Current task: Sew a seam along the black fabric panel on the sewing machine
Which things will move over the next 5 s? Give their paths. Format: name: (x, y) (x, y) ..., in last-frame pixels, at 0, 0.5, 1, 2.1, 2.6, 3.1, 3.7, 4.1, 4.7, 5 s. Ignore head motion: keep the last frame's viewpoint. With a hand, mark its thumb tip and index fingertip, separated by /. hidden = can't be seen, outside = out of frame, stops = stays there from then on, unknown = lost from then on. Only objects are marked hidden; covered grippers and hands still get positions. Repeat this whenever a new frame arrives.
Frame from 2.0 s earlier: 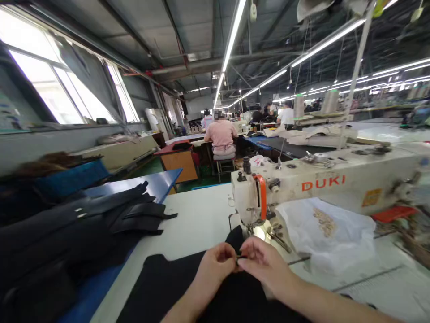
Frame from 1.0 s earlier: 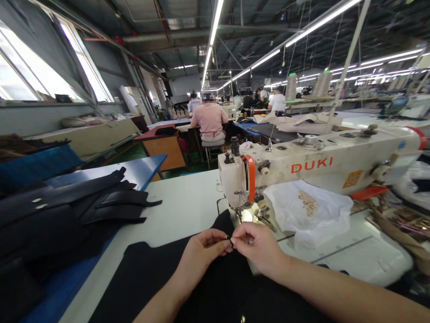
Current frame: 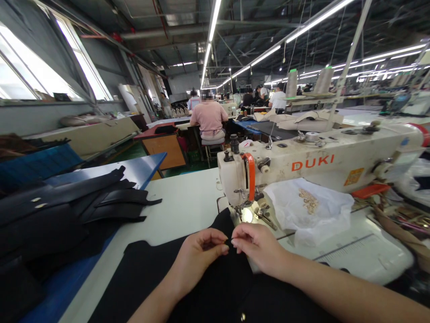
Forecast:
black fabric panel: (218, 287) (219, 299) outside outside outside (250, 321) (257, 315) (255, 314) (252, 294) (251, 285)
small black loop with gold ring: (228, 243) (230, 251) (236, 235) (242, 237) hidden hidden hidden hidden hidden hidden
left hand: (228, 248)/(228, 242) (229, 231)/(234, 218) (236, 247)/(236, 221) (238, 238)/(241, 241) (241, 239)/(243, 245) (241, 238)/(244, 244) (242, 238)/(243, 243) (240, 238)/(242, 245) (241, 238)/(244, 241) (241, 235)/(245, 236)
right hand: (234, 244)/(234, 248) (237, 253)/(238, 254) (241, 235)/(244, 242) (242, 236)/(245, 243) (247, 228)/(245, 234) (249, 242)/(246, 241) (262, 283)/(251, 277) (264, 286)/(253, 283) (255, 282)/(244, 275) (254, 281)/(242, 275)

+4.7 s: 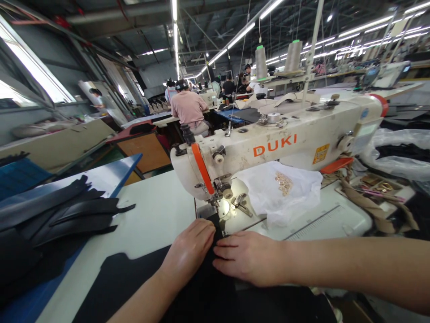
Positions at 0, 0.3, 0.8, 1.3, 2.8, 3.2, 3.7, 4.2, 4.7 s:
black fabric panel: (203, 298) (204, 293) (204, 285) (204, 283) (205, 294) (206, 285) (208, 264) (208, 261) (207, 257)
left hand: (213, 234)/(218, 236) (213, 230)/(219, 231) (214, 231)/(220, 230) (212, 230)/(218, 231) (212, 238)/(220, 229) (210, 234)/(218, 225) (213, 222)/(220, 214) stops
right hand: (227, 275)/(218, 270) (226, 274)/(216, 270) (227, 275)/(215, 268) (226, 276)/(215, 267) (222, 248)/(223, 234) (224, 248)/(223, 248) (223, 235)/(221, 235) (223, 232)/(223, 232) (222, 230)/(223, 231)

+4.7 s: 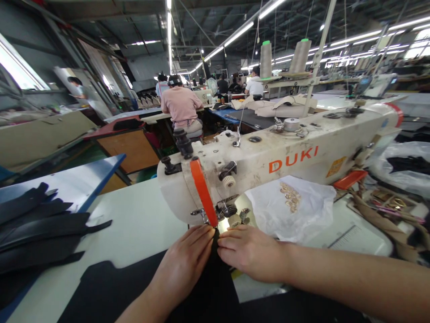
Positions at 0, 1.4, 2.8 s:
black fabric panel: (205, 301) (204, 310) (203, 303)

